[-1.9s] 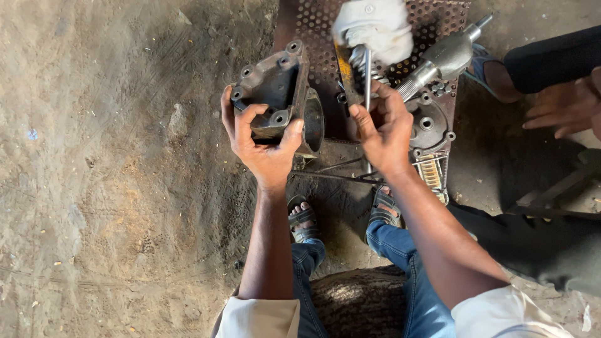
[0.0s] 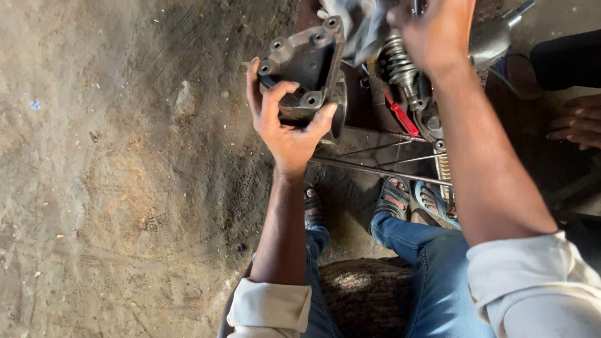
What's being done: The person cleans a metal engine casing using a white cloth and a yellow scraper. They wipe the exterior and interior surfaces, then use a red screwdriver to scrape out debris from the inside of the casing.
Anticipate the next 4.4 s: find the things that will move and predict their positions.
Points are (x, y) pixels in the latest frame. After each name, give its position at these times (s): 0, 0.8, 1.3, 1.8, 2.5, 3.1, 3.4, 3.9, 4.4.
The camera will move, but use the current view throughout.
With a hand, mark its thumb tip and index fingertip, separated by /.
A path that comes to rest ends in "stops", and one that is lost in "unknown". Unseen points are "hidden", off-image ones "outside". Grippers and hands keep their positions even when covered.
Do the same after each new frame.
metal engine casing: (302, 77) (335, 83) (334, 81) (332, 83) (331, 81) (337, 81) stops
white cloth: (357, 26) (389, 60) stops
steel T-handle wrench: (419, 47) (400, 156) (386, 148) (385, 147) (373, 153) (375, 154) (388, 145) (390, 144) (382, 138)
left hand: (333, 104)/(294, 84) (349, 121)/(322, 93) (351, 122)/(323, 91) (349, 121)/(322, 92) (352, 120)/(323, 91) (357, 120)/(328, 91) (356, 119)/(327, 90) (354, 119)/(326, 90) (358, 116)/(331, 89)
right hand: (396, 16)/(417, 0) (417, 188)/(416, 160) (405, 185)/(405, 159) (408, 183)/(406, 155) (406, 191)/(397, 159) (406, 191)/(398, 162) (416, 178)/(408, 176) (411, 180)/(410, 156) (407, 178)/(404, 151)

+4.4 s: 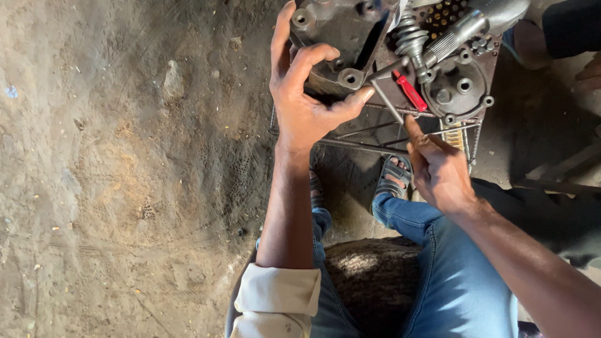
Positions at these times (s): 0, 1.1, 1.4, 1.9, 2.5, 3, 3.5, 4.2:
yellow flat scraper blade: hidden hidden hidden hidden hidden (390, 55) (388, 56) (462, 144)
steel T-handle wrench: (392, 107) (399, 107) (487, 27) outside outside stops
right hand: (413, 152)/(410, 123) (423, 147)/(414, 136) (476, 101)/(482, 64) outside (401, 28)/(401, 29) (393, 75)/(400, 70) (379, 81)/(393, 66) (361, 171)/(366, 167)

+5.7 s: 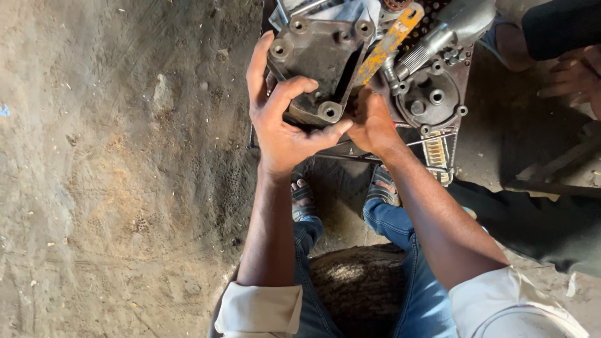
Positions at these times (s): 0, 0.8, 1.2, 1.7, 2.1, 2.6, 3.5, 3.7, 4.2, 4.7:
yellow flat scraper blade: (387, 47) (383, 50) (393, 44) (389, 44) (382, 49) (374, 44) (373, 44) (381, 44) (374, 45) (379, 47)
right hand: (338, 117)/(344, 108) (334, 119)/(336, 106) (341, 109)/(342, 85) (330, 117)/(347, 78) (325, 122)/(340, 75) (344, 110)/(346, 79) (333, 114)/(337, 91) (335, 106)/(343, 90) (333, 116)/(340, 89) (340, 116)/(343, 94)

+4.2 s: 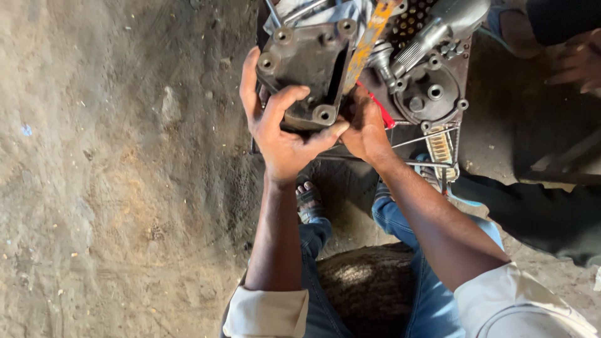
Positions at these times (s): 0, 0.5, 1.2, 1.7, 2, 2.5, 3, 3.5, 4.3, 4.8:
metal engine casing: (305, 71) (307, 75) (305, 74) (298, 71) (296, 71) (298, 72) (296, 71) (281, 74) (289, 76) (293, 79)
yellow flat scraper blade: (367, 45) (372, 47) (376, 48) (365, 48) (359, 66) (356, 58) (387, 52) (418, 72) (407, 71) (403, 69)
left hand: (344, 120)/(302, 89) (339, 119)/(299, 88) (338, 119)/(298, 88) (335, 122)/(292, 89) (326, 117)/(284, 86) (326, 118)/(287, 88) (322, 116)/(284, 85) (313, 106)/(271, 79) (297, 99)/(262, 76) (285, 72)/(257, 64)
right hand: (330, 119)/(336, 91) (338, 118)/(340, 96) (339, 114)/(339, 93) (332, 122)/(332, 100) (326, 127)/(328, 119) (322, 127)/(322, 121) (356, 108)/(352, 100) (354, 90)/(351, 89) (352, 86)/(348, 82) (354, 78)/(349, 80)

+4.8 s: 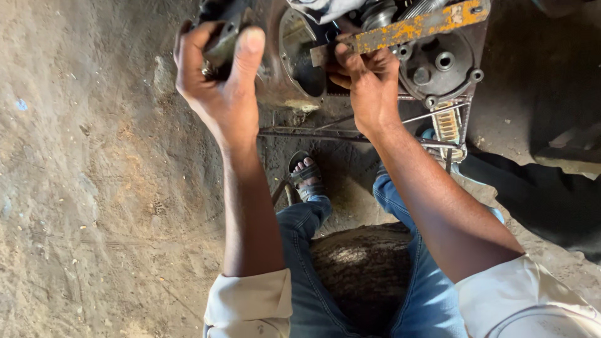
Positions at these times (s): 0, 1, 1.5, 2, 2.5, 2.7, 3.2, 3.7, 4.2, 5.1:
metal engine casing: (268, 49) (263, 47) (260, 44) (262, 42) (253, 45) (253, 46) (252, 36) stops
yellow flat scraper blade: (402, 33) (401, 28) (396, 12) (406, 13) (368, 65) (359, 72) (348, 77) (393, 46) (372, 61) (361, 79)
left hand: (256, 41)/(225, 32) (241, 34)/(220, 38) (242, 32)/(217, 33) (246, 52)/(217, 43) (251, 56)/(216, 44) (250, 54)/(216, 45) (246, 54)/(212, 45) (246, 60)/(212, 49) (248, 60)/(216, 51) (252, 60)/(218, 48)
right hand: (344, 46)/(340, 48) (338, 51)/(333, 53) (347, 49)/(358, 45) (351, 45)/(354, 42) (328, 63)/(328, 56) (336, 60)/(323, 55) (317, 73)/(310, 64) (352, 53)/(357, 32) (358, 42)/(338, 29) (329, 75)/(317, 60)

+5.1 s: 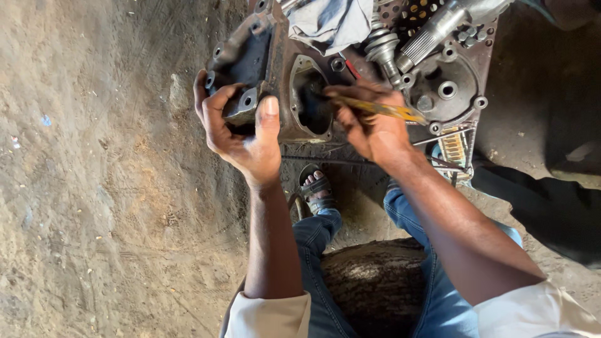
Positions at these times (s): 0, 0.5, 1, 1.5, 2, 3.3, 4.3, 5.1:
yellow flat scraper blade: (374, 107) (353, 113) (420, 59) (398, 67) (392, 71) (379, 72) (404, 60) (387, 67)
left hand: (272, 101)/(239, 88) (273, 105)/(239, 92) (273, 103)/(234, 95) (272, 102)/(234, 95) (276, 100)/(235, 93) (287, 105)/(240, 98) (289, 105)/(245, 99) (291, 105)/(247, 98)
right hand: (343, 104)/(330, 90) (334, 115)/(319, 101) (374, 81)/(373, 70) (345, 73)/(345, 61) (339, 72)/(340, 63) (328, 78)/(326, 71) (349, 75)/(342, 68) (335, 75)/(332, 68)

